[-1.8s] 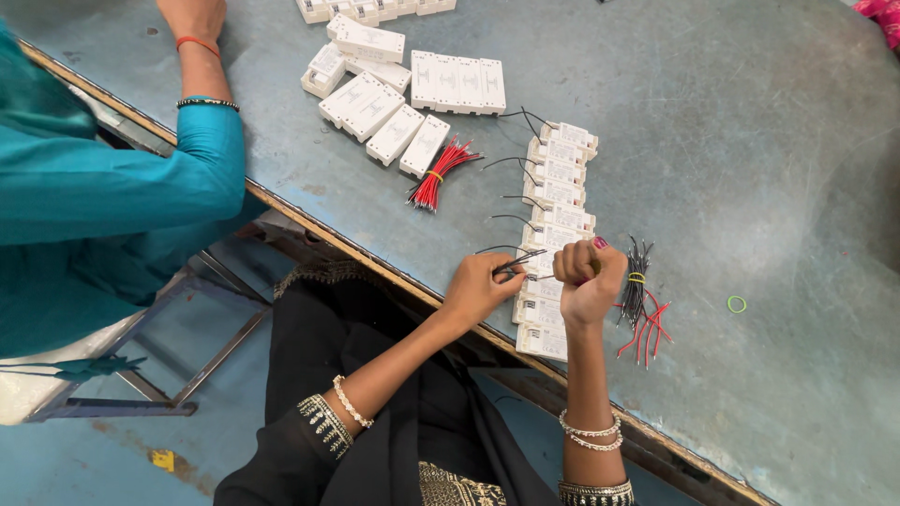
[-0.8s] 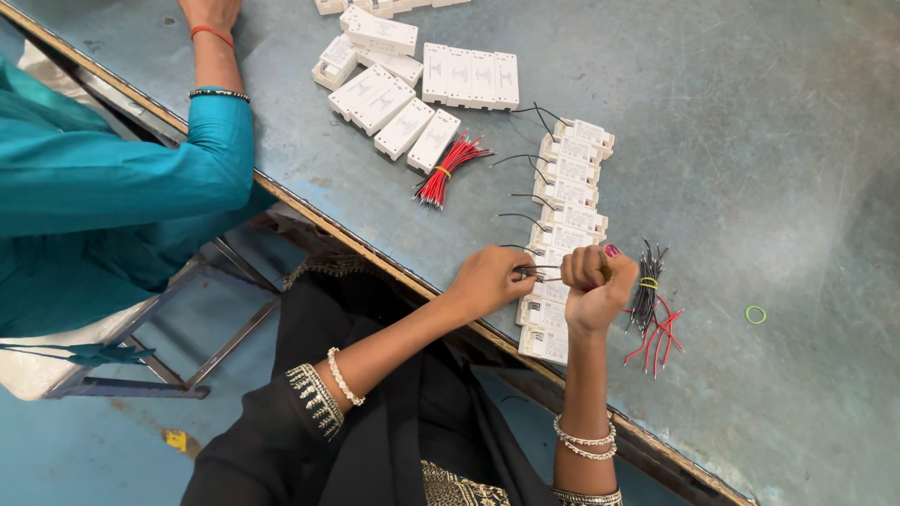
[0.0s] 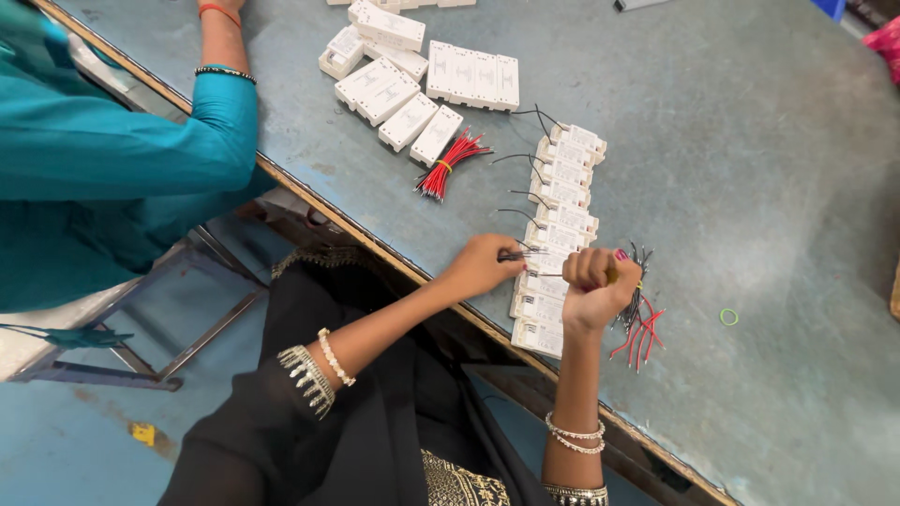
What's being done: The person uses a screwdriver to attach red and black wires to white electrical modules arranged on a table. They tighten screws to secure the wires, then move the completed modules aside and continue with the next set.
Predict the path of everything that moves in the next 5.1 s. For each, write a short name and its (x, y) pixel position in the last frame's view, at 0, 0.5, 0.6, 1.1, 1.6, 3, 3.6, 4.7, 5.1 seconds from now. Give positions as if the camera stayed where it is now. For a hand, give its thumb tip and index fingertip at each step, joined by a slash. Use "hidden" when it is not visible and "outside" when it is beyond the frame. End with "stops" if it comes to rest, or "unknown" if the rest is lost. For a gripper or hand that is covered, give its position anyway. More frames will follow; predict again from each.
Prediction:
yellow-handled screwdriver: (582, 275) (601, 294) (571, 310) (590, 299) (594, 271) (568, 268) (566, 268) (570, 278) (570, 286)
left hand: (523, 265)/(516, 261) (514, 269)/(510, 277) (513, 273)/(508, 282) (515, 276)/(511, 273) (513, 271)/(505, 266) (517, 266)/(510, 264) (518, 267)/(511, 267) stops
right hand: (622, 253)/(604, 283) (574, 265)/(585, 282) (536, 296)/(542, 279) (594, 260)/(573, 271) (641, 249)/(621, 276) (605, 258)/(590, 285) (604, 258)/(589, 285) (609, 276)/(592, 303) (609, 283)/(594, 310)

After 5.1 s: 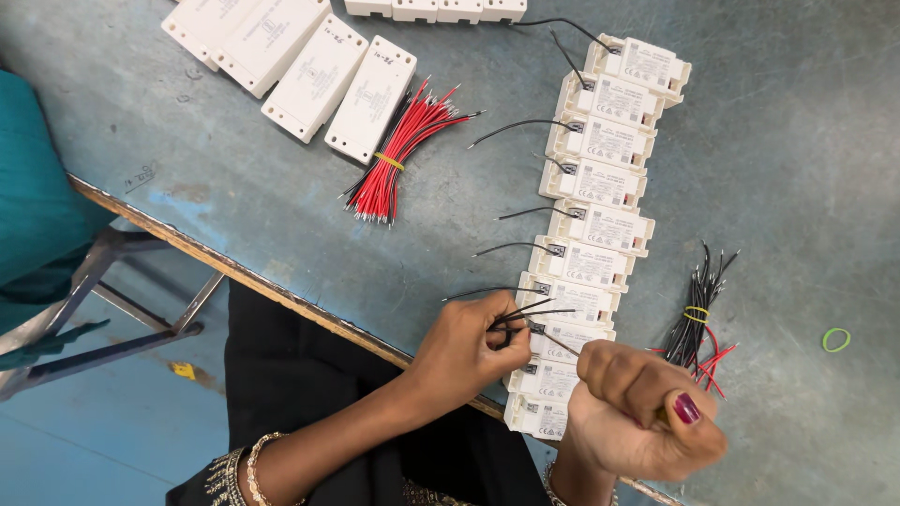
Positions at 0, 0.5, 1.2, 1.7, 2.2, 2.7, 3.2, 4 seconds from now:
yellow-handled screwdriver: (613, 378) (620, 391) (539, 432) (526, 430) (554, 433) (664, 429) (641, 388) (613, 393)
small bunch of loose black wires: (515, 315) (517, 319) (476, 345) (478, 382) (518, 408) (498, 337) (494, 311) (501, 317)
left hand: (528, 337)/(515, 332) (528, 349)/(518, 340) (453, 322)/(479, 360) (463, 423)/(453, 369) (510, 409)/(508, 390) (510, 351)/(498, 331) (515, 334)/(509, 312) (519, 337)/(510, 322)
right hand: (687, 406)/(652, 423) (702, 419)/(659, 434) (491, 410)/(511, 353) (511, 419)/(511, 402) (514, 428)/(517, 406) (821, 397)/(718, 398) (756, 358)/(674, 363) (700, 369)/(633, 373)

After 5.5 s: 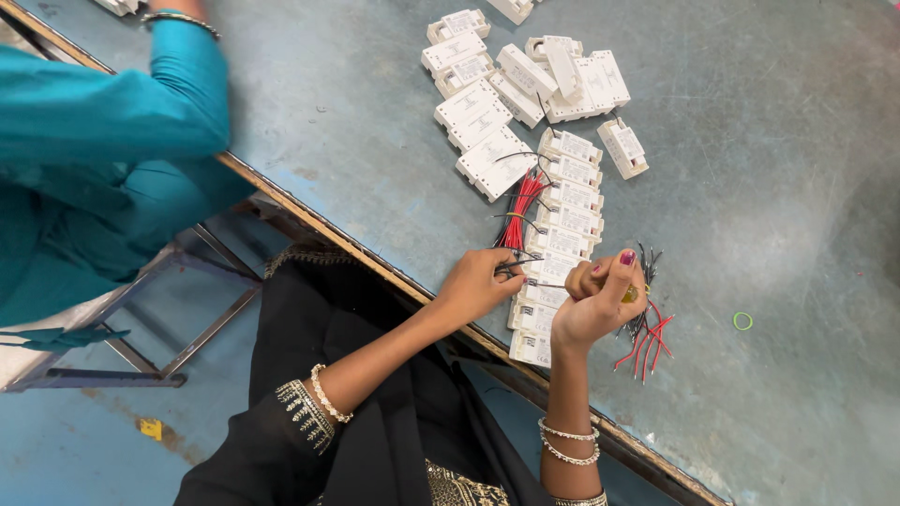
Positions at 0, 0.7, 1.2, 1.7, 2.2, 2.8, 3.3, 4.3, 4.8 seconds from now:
yellow-handled screwdriver: (586, 290) (593, 320) (579, 323) (577, 320) (604, 332) (592, 356) (592, 358) (589, 355) (603, 332)
small bunch of loose black wires: (510, 267) (506, 297) (506, 296) (519, 304) (487, 275) (524, 331) (519, 334) (526, 333) (529, 303)
left hand: (524, 281)/(514, 277) (518, 306)/(509, 304) (520, 314)/(510, 311) (524, 314)/(518, 306) (491, 278)/(496, 280) (531, 345)/(524, 338) (530, 343)/(525, 335) (530, 345)/(523, 343) (518, 310)/(523, 303)
right hand: (634, 257)/(605, 282) (646, 289)/(613, 309) (620, 293)/(590, 314) (619, 290)/(589, 313) (680, 314)/(641, 332) (634, 328)/(606, 348) (632, 329)/(604, 349) (628, 321)/(610, 350) (670, 305)/(634, 322)

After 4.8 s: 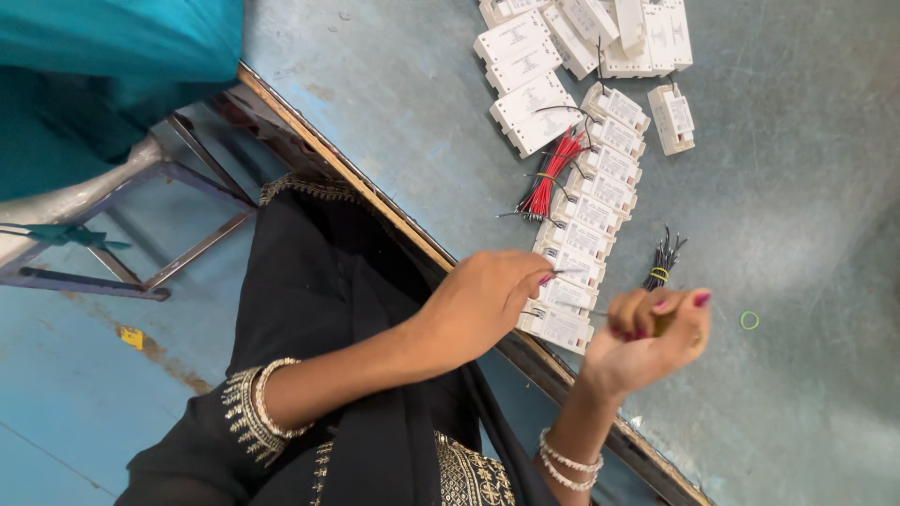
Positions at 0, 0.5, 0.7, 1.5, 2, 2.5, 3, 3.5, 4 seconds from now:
yellow-handled screwdriver: (624, 318) (621, 254) (615, 251) (608, 252) (606, 257) (608, 255) (617, 265) (731, 360) (701, 349)
small bunch of loose black wires: (554, 273) (529, 242) (531, 238) (532, 241) (538, 240) (539, 241) (498, 192) (727, 318) (723, 331)
small bunch of loose red wires: (664, 326) (664, 326) (664, 326) (664, 326) (664, 326) (664, 326) (664, 326) (664, 326) (689, 330)
left hand: (540, 278)/(546, 271) (538, 248)/(534, 238) (539, 249)/(536, 241) (537, 250)/(530, 245) (537, 252)/(531, 248) (537, 249)/(531, 246) (515, 201)/(538, 199) (607, 297)/(624, 268) (593, 292)/(617, 280)
right hand: (710, 304)/(661, 314) (688, 216)/(650, 240) (679, 213)/(642, 238) (662, 215)/(632, 245) (662, 220)/(629, 252) (666, 219)/(638, 246) (614, 223)/(599, 223) (711, 338)/(707, 349) (672, 330)/(699, 335)

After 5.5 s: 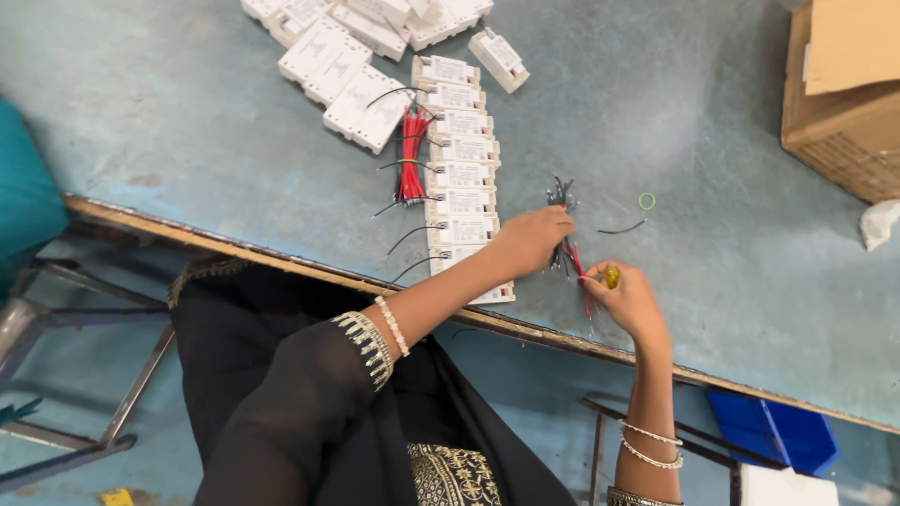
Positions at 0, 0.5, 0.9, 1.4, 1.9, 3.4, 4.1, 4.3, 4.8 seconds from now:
yellow-handled screwdriver: (610, 278) (647, 294) (560, 291) (507, 305) (502, 296) (474, 284) (472, 285) stops
small bunch of loose red wires: (581, 278) (624, 291) (520, 272) (426, 297) (421, 285) (405, 284) (421, 279) stops
black wire bundle with yellow band: (561, 225) (550, 212) (518, 204) stops
left hand: (552, 243)/(570, 231) (543, 237)/(565, 217) (527, 260)/(539, 252) (421, 304)/(439, 300) (415, 295)/(431, 285) (411, 288)/(400, 276) (421, 287)/(407, 287) (418, 291)/(411, 286) (421, 300)/(418, 288)
right hand: (584, 279)/(590, 280) (625, 297)/(626, 304) (525, 287)/(521, 287) (469, 282)/(460, 278) (486, 271)/(471, 274) (514, 258)/(504, 287) (510, 261)/(501, 288) (508, 262)/(499, 290) (502, 256)/(495, 287)

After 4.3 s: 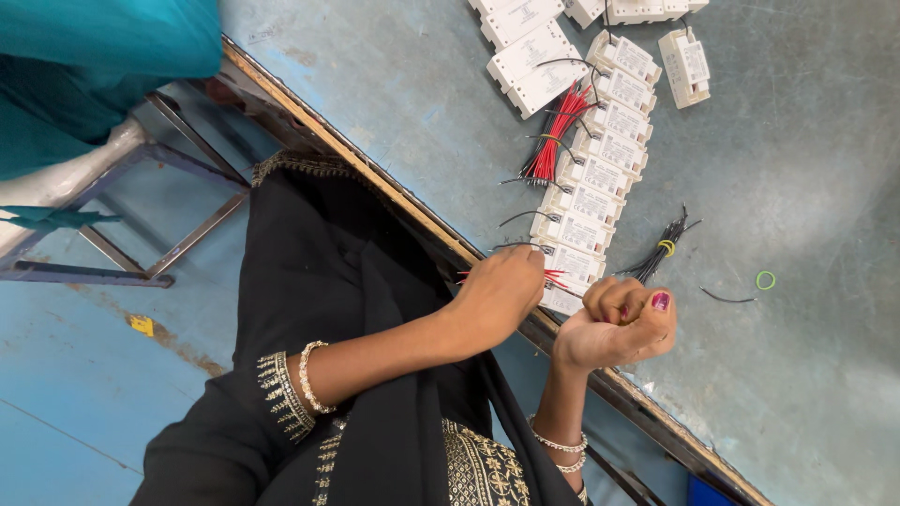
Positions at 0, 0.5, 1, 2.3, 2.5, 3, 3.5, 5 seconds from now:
yellow-handled screwdriver: (605, 305) (600, 301) (602, 296) (595, 260) (594, 260) (593, 255) (598, 255) (610, 221)
small bunch of loose red wires: (543, 277) (547, 276) (533, 215) (525, 231) (527, 234) (532, 239) (523, 177) (525, 196)
left hand: (534, 282)/(529, 274) (530, 291)/(533, 279) (526, 224)/(513, 233) (533, 246)/(519, 239) (533, 243)/(522, 237) (530, 247)/(519, 242) (518, 185)/(504, 193) (535, 217)/(528, 210)
right hand: (665, 302)/(633, 322) (661, 292)/(628, 317) (667, 282)/(633, 307) (662, 235)/(631, 271) (661, 233)/(628, 269) (656, 229)/(628, 267) (664, 230)/(633, 263) (660, 183)/(641, 219)

